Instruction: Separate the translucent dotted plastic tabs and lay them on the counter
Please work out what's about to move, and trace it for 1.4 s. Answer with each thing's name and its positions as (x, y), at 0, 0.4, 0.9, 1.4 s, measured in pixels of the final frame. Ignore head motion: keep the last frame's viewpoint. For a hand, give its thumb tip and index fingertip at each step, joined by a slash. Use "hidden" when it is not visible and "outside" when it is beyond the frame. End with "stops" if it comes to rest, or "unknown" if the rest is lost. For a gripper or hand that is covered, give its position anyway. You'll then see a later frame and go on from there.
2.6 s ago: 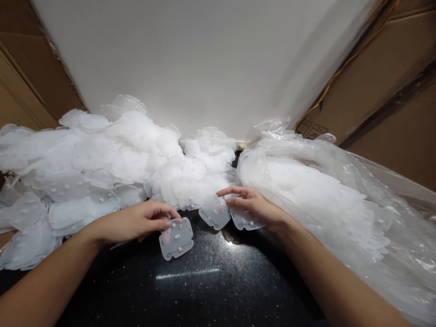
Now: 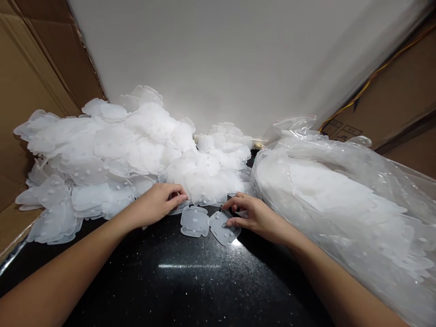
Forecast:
translucent dotted plastic tab: (224, 228) (224, 229) (234, 218) (221, 208)
left hand: (188, 196)/(187, 203) (188, 181)/(190, 198) (199, 225)/(206, 216) (181, 179)/(161, 192)
right hand: (224, 223)/(224, 213) (224, 225)/(228, 216) (230, 204)/(222, 199) (210, 208)/(206, 191)

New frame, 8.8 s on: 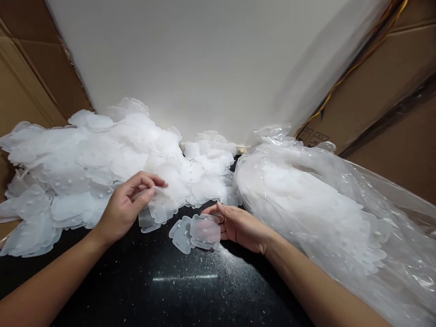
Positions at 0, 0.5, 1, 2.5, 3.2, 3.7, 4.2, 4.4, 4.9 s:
translucent dotted plastic tab: (182, 234) (182, 234) (182, 234) (182, 234) (189, 233) (204, 216) (205, 214) (204, 215) (203, 222)
translucent dotted plastic tab: (205, 231) (208, 227) (211, 228) (219, 228) (218, 247) (235, 232) stops
translucent dotted plastic tab: hidden (172, 224) (176, 228) (171, 217) (168, 216) (174, 222) (173, 224) (173, 225) (151, 219)
left hand: (160, 188)/(155, 195) (169, 197)/(182, 204) (164, 191)/(186, 209) (162, 204)/(166, 208) (167, 198)/(173, 196) (178, 211)/(181, 205) (176, 216)/(182, 206) (177, 217)/(182, 206) (157, 194)/(154, 193)
right hand: (214, 201)/(205, 214) (219, 197)/(209, 212) (219, 199)/(209, 212) (217, 225)/(211, 221) (195, 228)/(200, 241) (210, 204)/(210, 218) (214, 196)/(212, 213) stops

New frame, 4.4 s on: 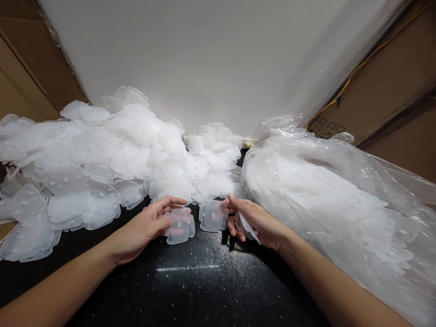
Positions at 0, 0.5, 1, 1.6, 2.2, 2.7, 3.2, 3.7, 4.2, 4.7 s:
translucent dotted plastic tab: (248, 228) (247, 231) (235, 223) (249, 239) (252, 236) (254, 232) (259, 234) (257, 231) (237, 254) (208, 272)
translucent dotted plastic tab: (179, 225) (155, 220) hidden hidden hidden hidden hidden hidden hidden hidden
translucent dotted plastic tab: hidden hidden hidden (172, 236) (178, 233) (178, 236) (178, 223) (170, 247) stops
translucent dotted plastic tab: hidden hidden hidden (209, 234) (213, 232) (216, 222) (218, 238) (219, 235) (216, 237) (182, 251)
left hand: (184, 217)/(188, 205) (160, 192)/(157, 191) (166, 204)/(157, 196) (181, 219)/(176, 222) (181, 207)/(184, 216) (180, 215)/(183, 217) (178, 212)/(181, 208) (172, 203)/(177, 208) (156, 207)/(157, 205) (157, 222)/(160, 216)
right hand: (225, 194)/(221, 212) (222, 196)/(221, 214) (213, 199)/(217, 192) (214, 220)/(211, 218) (216, 211)/(212, 217) (220, 210)/(219, 209) (223, 213)/(224, 218) (226, 211)/(223, 213) (216, 233)/(209, 228) (190, 252)/(191, 247)

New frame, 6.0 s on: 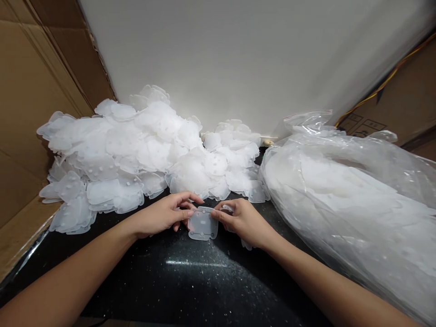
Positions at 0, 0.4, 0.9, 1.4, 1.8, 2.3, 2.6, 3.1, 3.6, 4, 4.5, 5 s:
translucent dotted plastic tab: (247, 243) (247, 244) (386, 157) hidden hidden hidden hidden hidden hidden hidden hidden hidden
translucent dotted plastic tab: (202, 223) (203, 223) (338, 103) hidden hidden hidden hidden hidden hidden hidden hidden hidden
translucent dotted plastic tab: (202, 223) (203, 223) (331, 107) hidden hidden hidden hidden hidden hidden hidden hidden hidden
translucent dotted plastic tab: (202, 223) (203, 223) (337, 104) hidden hidden hidden hidden hidden hidden hidden hidden hidden
translucent dotted plastic tab: hidden hidden hidden (169, 195) (212, 219) hidden hidden hidden hidden hidden hidden hidden
translucent dotted plastic tab: hidden hidden hidden hidden hidden hidden hidden (227, 214) (226, 212) (230, 210) (234, 204) (232, 209)
translucent dotted plastic tab: hidden hidden hidden hidden hidden hidden hidden (178, 230) (197, 221) (187, 213) (189, 215) (179, 207)
left hand: (198, 211)/(204, 205) (199, 206)/(203, 205) (180, 184)/(176, 178) (174, 178)/(178, 172) (205, 213)/(199, 206) (171, 179)/(175, 175) (185, 192)/(186, 174) (187, 223)/(195, 215) (208, 227)/(205, 214) (197, 209)/(188, 203) (198, 213)/(195, 210) (189, 199)/(187, 194)
right hand: (210, 211)/(214, 222) (211, 210)/(213, 220) (354, 102)/(361, 114) (358, 122)/(367, 118) (225, 240)/(219, 194) (353, 154)/(364, 156) (218, 187)/(206, 170) (225, 229)/(218, 220) (229, 216)/(236, 206) (233, 213)/(235, 207) (236, 204)/(233, 197) (240, 200)/(235, 196)

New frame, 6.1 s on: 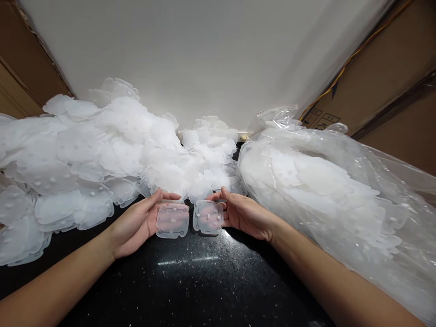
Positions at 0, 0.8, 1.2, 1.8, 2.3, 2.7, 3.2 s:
translucent dotted plastic tab: (208, 217) (207, 218) (210, 205) (214, 231) stops
translucent dotted plastic tab: (172, 220) (173, 223) (173, 225) (169, 261) (168, 251) (171, 248) (171, 249)
left hand: (164, 190)/(179, 198) (163, 186)/(182, 199) (161, 186)/(183, 200) (175, 259)/(195, 247) (181, 230)/(185, 229) (175, 200)/(182, 214) (172, 236)/(185, 217)
right hand: (219, 187)/(211, 201) (217, 188)/(211, 202) (219, 197)/(217, 196) (222, 192)/(220, 194) (218, 201)/(212, 206) (217, 201)/(214, 210) (223, 198)/(216, 201)

